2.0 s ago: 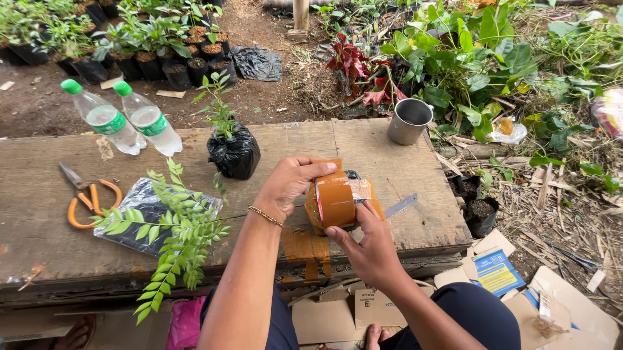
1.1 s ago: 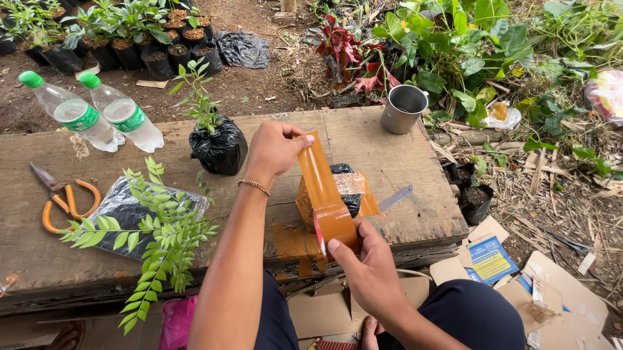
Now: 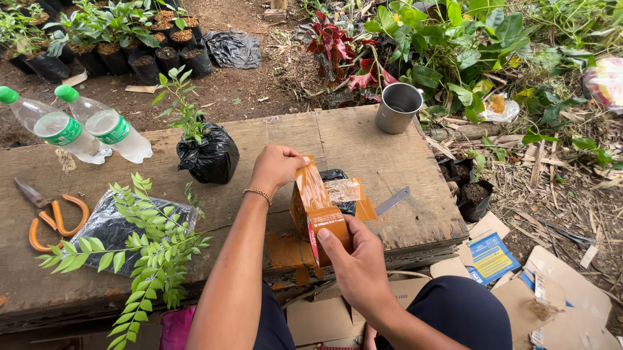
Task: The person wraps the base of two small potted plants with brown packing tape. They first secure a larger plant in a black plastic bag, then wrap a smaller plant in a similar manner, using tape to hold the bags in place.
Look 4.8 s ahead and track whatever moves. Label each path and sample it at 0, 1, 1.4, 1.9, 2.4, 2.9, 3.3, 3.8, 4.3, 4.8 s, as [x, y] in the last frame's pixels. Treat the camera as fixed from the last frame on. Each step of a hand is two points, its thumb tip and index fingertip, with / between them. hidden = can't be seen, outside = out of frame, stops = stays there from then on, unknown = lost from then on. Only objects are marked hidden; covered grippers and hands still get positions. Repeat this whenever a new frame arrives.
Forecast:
roll of brown packing tape: [328, 237] [321, 240] [325, 242] [331, 254] [387, 189] [364, 212] [345, 222] [353, 229] [352, 233] [346, 239]
larger leafy plant in black bag with brown tape: [329, 199] [329, 199] [325, 203] [324, 203] [321, 165] [281, 213] [277, 212] [278, 219] [272, 227] [276, 245]
left hand: [306, 162]/[303, 164] [343, 169]/[314, 176] [351, 198]/[319, 197] [334, 200]/[327, 194] [316, 140]/[321, 145] [254, 198]/[283, 193] [257, 196]/[277, 197] [259, 201]/[278, 208] [241, 212]/[264, 211] [229, 231]/[272, 216]
right hand: [323, 232]/[320, 221] [316, 241]/[318, 226] [324, 242]/[325, 230] [334, 253]/[331, 239] [385, 199]/[413, 166] [386, 221]/[344, 195] [337, 232]/[344, 200] [334, 219]/[359, 231] [327, 227]/[358, 238] [350, 206]/[353, 228]

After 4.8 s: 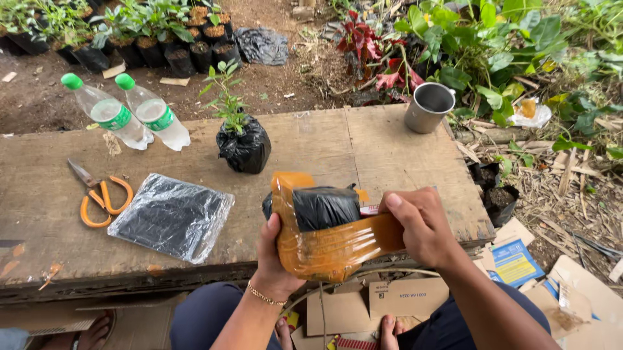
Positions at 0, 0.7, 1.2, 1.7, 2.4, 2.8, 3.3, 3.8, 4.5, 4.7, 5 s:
roll of brown packing tape: [386, 229] [408, 242] [385, 221] [387, 235] [405, 239] [405, 247] [404, 251] [386, 226] [397, 244] [388, 242] [397, 237]
larger leafy plant in black bag with brown tape: [316, 231] [348, 242] [326, 230] [309, 234] [321, 238] [327, 239] [327, 241] [315, 230] [331, 237] [327, 237] [320, 244]
left hand: [274, 216]/[312, 204] [301, 216]/[340, 231] [297, 207]/[328, 209] [262, 220]/[310, 209] [273, 217]/[321, 209] [280, 217]/[340, 216] [282, 214]/[337, 215] [269, 210]/[336, 208] [288, 217]/[333, 216] [293, 211]/[327, 209] [267, 219]/[321, 209]
right hand: [393, 197]/[391, 220] [397, 226]/[394, 231] [388, 196]/[404, 220] [391, 218]/[402, 235] [391, 227]/[366, 207] [391, 220]/[399, 146] [389, 228]/[363, 196] [395, 187]/[389, 197] [393, 241]/[417, 242] [382, 231]/[402, 243] [380, 224]/[401, 238]

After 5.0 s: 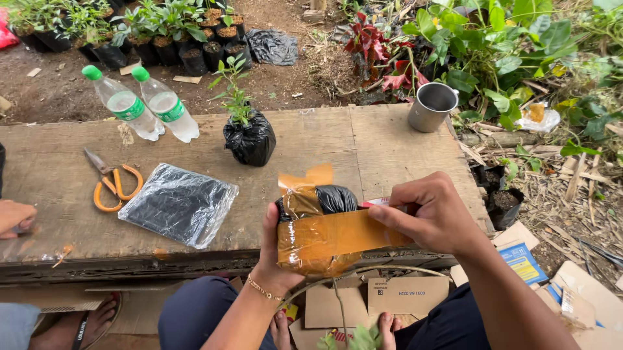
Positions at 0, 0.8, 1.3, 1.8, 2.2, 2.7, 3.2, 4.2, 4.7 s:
roll of brown packing tape: [391, 222] [398, 234] [386, 246] [401, 238] [407, 238] [378, 252] [396, 230] [367, 258] [397, 251]
larger leafy plant in black bag with brown tape: [317, 228] [326, 229] [326, 235] [322, 246] [335, 232] [321, 239] [319, 245] [318, 238] [315, 260]
left hand: [268, 202]/[321, 196] [272, 200]/[326, 204] [291, 212]/[323, 218] [268, 230]/[311, 216] [288, 210]/[322, 216] [290, 209]/[331, 213] [270, 221]/[320, 217] [282, 206]/[329, 212] [254, 221]/[319, 223]
right hand: [375, 208]/[395, 224] [392, 204]/[418, 230] [394, 238]/[418, 248] [396, 221]/[432, 242] [414, 210]/[416, 239] [380, 264]/[414, 256] [388, 228]/[423, 241] [381, 275]/[398, 265] [406, 238]/[399, 243]

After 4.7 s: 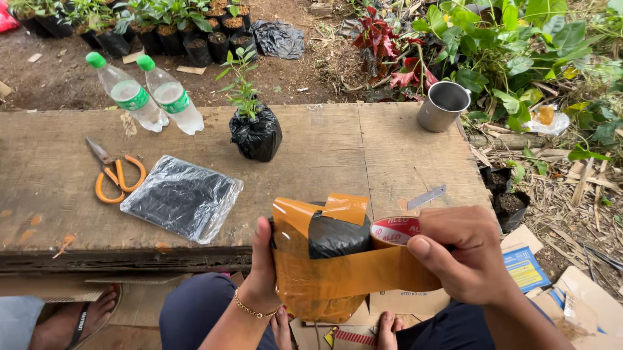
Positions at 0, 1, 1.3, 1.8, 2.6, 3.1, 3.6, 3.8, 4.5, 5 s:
roll of brown packing tape: [406, 253] [390, 262] [404, 243] [406, 269] [388, 288] [410, 268] [410, 275] [408, 276] [417, 264] [408, 271]
larger leafy plant in black bag with brown tape: [320, 261] [326, 252] [316, 268] [319, 275] [317, 260] [320, 281] [324, 267] [326, 266] [328, 290] [325, 276]
left hand: [259, 220]/[324, 223] [296, 219]/[335, 227] [270, 236]/[320, 244] [264, 236]/[338, 232] [282, 248]/[322, 220] [261, 264]/[320, 239] [267, 242]/[324, 226] [259, 266]/[312, 221] [274, 283]/[328, 243] [252, 251]/[304, 212]
right hand: [416, 240]/[407, 245] [405, 271]/[417, 262] [402, 252]/[438, 256] [412, 285]/[440, 281] [411, 303]/[435, 296] [422, 281]/[439, 287] [439, 300]/[437, 289] [421, 296]/[429, 289] [433, 274]/[450, 280] [430, 288]/[432, 288]

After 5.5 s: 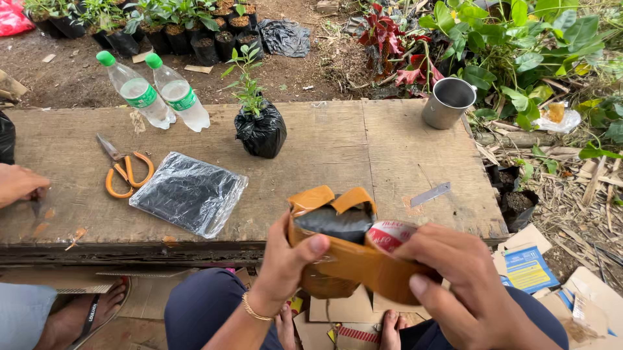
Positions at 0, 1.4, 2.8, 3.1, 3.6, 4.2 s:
roll of brown packing tape: [401, 261] [416, 255] [408, 254] [433, 208] [413, 197] [428, 199]
larger leafy plant in black bag with brown tape: [332, 246] [340, 254] [328, 264] [362, 206] [352, 187] [356, 211]
left hand: [322, 242]/[327, 216] [300, 210]/[325, 227] [254, 244]/[326, 213] [311, 184]/[342, 183] [322, 162]/[341, 169] [310, 191]/[356, 181]
right hand: [413, 284]/[409, 267] [424, 246]/[423, 254] [425, 242]/[443, 267] [445, 181]/[441, 205] [407, 211]/[423, 211] [440, 193]/[456, 214]

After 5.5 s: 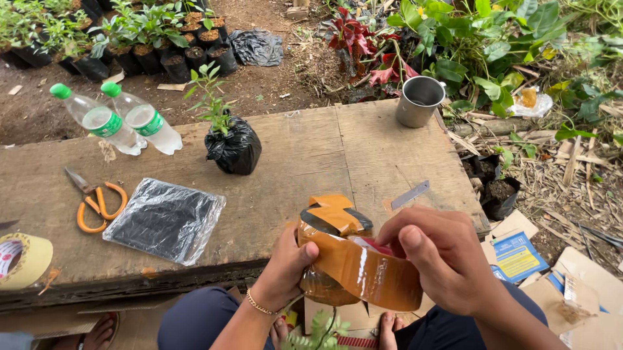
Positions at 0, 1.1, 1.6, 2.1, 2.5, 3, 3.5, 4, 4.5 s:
roll of brown packing tape: [384, 273] [398, 299] [395, 282] [403, 301] [384, 265] [390, 245] [387, 240] [387, 246] [385, 261]
larger leafy plant in black bag with brown tape: [332, 251] [338, 270] [339, 268] [340, 272] [325, 257] [300, 250] [302, 261] [314, 279] [311, 287]
left hand: [311, 248]/[335, 224] [324, 253]/[346, 245] [320, 241]/[345, 243] [323, 250]/[344, 242] [305, 237]/[330, 232] [272, 251]/[297, 216] [269, 261]/[299, 227] [269, 274]/[318, 235] [242, 271]/[317, 242]
right hand: [400, 224]/[383, 240] [353, 206]/[354, 215] [348, 207]/[350, 213] [345, 228]/[344, 214] [453, 203]/[398, 224] [382, 238]/[397, 249] [396, 218]/[416, 236] [404, 240]/[406, 246] [416, 271]/[409, 267]

